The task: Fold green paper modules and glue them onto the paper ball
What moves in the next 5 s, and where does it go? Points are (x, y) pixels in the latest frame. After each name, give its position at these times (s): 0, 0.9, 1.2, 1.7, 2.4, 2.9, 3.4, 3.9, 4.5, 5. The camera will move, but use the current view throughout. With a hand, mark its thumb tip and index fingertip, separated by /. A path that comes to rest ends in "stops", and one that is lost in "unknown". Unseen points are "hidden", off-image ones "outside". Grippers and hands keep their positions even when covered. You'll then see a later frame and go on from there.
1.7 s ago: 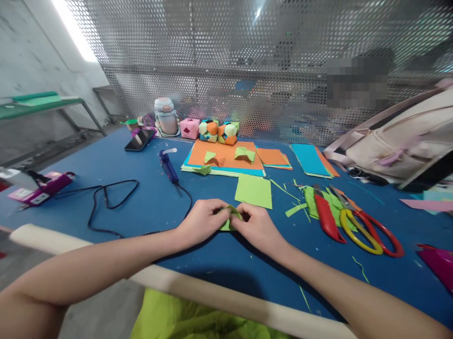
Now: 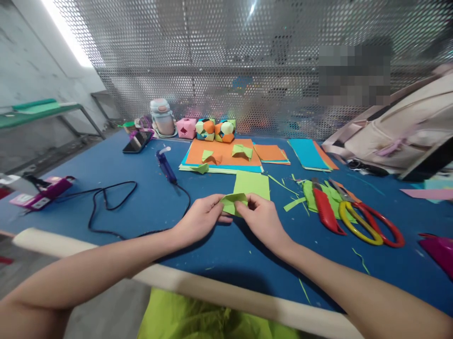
small folded green paper module: (234, 203) (235, 204) (230, 211) (227, 208) (218, 191) (215, 181) (213, 183) stops
green paper sheet: (252, 185) (252, 185) (252, 185) (252, 185) (248, 186) (249, 185) (248, 179) (236, 202) (238, 218) (240, 223)
left hand: (229, 203)/(238, 202) (231, 207)/(231, 194) (231, 212)/(234, 213) (225, 204)/(227, 209) (219, 188)/(220, 189) (219, 187)/(219, 171) (220, 187)/(225, 185) (230, 187)/(234, 185) (230, 213)/(236, 195) (228, 210)/(233, 199)
right hand: (237, 203)/(238, 209) (239, 204)/(241, 212) (233, 212)/(238, 219) (235, 208)/(245, 220) (250, 199)/(252, 190) (262, 190)/(257, 192) (258, 180)/(257, 185) (254, 221)/(239, 219) (252, 212)/(259, 216) (257, 223)/(248, 220)

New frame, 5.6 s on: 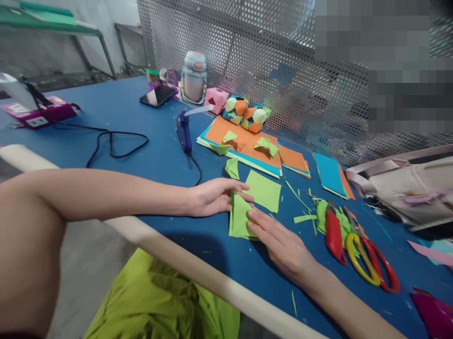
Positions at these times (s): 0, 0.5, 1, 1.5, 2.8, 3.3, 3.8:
green paper sheet: (242, 218) (241, 220) (249, 220) (251, 218) (258, 232) (261, 228) (272, 223)
left hand: (243, 191)/(250, 189) (246, 199)/(252, 189) (255, 199)/(257, 185) (255, 192)/(245, 196) (263, 202)/(249, 204) (263, 197)/(251, 207) (270, 226)/(253, 228)
right hand: (263, 241)/(248, 225) (256, 248)/(244, 231) (259, 223)/(257, 229) (260, 222)/(259, 230) (261, 218)/(261, 229) (266, 216)/(265, 226) (270, 209)/(269, 216)

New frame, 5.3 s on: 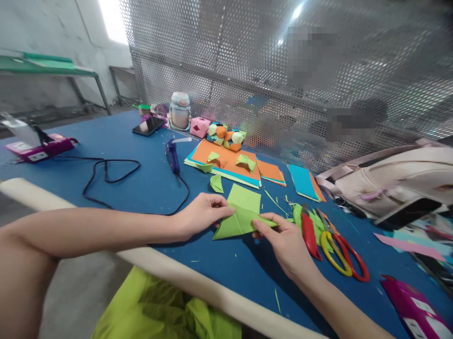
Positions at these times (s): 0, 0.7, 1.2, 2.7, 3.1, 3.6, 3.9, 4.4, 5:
green paper sheet: (239, 222) (242, 210) (246, 207) (249, 207) (250, 217) (249, 212) (248, 219) (253, 220) (257, 239)
left hand: (238, 211)/(229, 218) (239, 202)/(228, 208) (234, 202)/(230, 206) (241, 204)/(231, 208) (247, 211)/(233, 216) (244, 205)/(229, 211) (247, 211)/(232, 217) (227, 226)/(240, 228) (235, 254)/(245, 255)
right hand: (253, 222)/(253, 223) (266, 206)/(256, 206) (243, 216)/(247, 228) (252, 209)/(253, 222) (244, 213)/(240, 211) (273, 201)/(264, 204) (266, 202)/(265, 203) (274, 195)/(257, 210) (250, 224)/(251, 229)

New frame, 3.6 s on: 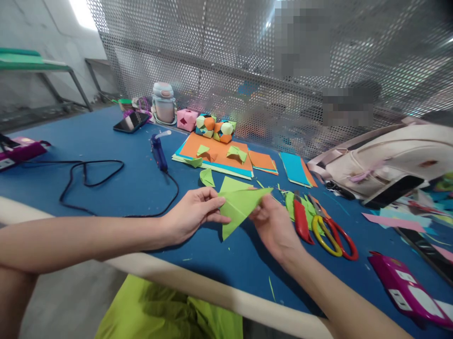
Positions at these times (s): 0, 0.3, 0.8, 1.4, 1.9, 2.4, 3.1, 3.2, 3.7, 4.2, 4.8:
green paper sheet: (239, 206) (238, 213) (243, 213) (249, 232) (245, 241) (243, 232) (245, 245) (243, 240) (236, 242) (233, 209) (228, 213)
left hand: (232, 200)/(218, 206) (236, 206)/(222, 213) (216, 223)/(229, 223) (226, 249)/(236, 249) (236, 216)/(229, 221) (231, 212)/(221, 219) (236, 228)/(223, 235) (233, 225)/(221, 230) (233, 214)/(230, 216) (238, 206)/(225, 206) (236, 210)/(239, 212)
right hand: (262, 193)/(254, 196) (256, 194)/(255, 195) (264, 186)/(248, 202) (242, 218)/(243, 222) (245, 225)/(244, 232) (252, 219)/(254, 225) (243, 226)/(247, 238) (247, 223)/(254, 234) (244, 226)/(253, 236) (255, 191)/(249, 207) (235, 220)/(244, 231)

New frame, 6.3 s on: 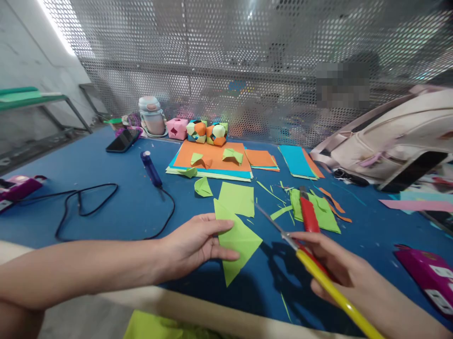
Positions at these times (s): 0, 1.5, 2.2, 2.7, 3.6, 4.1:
green paper sheet: (236, 245) (238, 251) (241, 260) (244, 266) (235, 246) (225, 224)
scissors with red and yellow handles: hidden (288, 276) (284, 277) (280, 274) (312, 217) (321, 211)
left hand: (237, 225)/(236, 221) (239, 232)/(247, 236) (242, 239)/(255, 245) (248, 247)/(262, 254) (237, 229)/(242, 231) (223, 208)/(220, 208)

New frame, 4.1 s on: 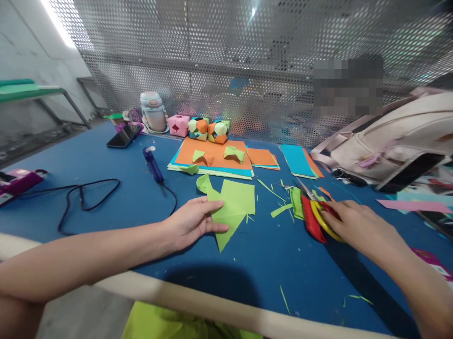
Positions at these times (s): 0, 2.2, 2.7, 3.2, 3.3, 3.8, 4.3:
green paper sheet: (226, 220) (239, 210) stops
scissors with red and yellow handles: (320, 209) (297, 189) (297, 189) (297, 189) hidden hidden hidden
black smartphone: (124, 136) (127, 136) (126, 139) (108, 149) (102, 160) (91, 182) (91, 188)
left hand: (225, 204)/(222, 204) (140, 137)/(124, 131) (136, 147)/(115, 132) (122, 160)/(88, 141) (120, 176)/(80, 150) (77, 192)/(83, 175) (80, 198)/(83, 183)

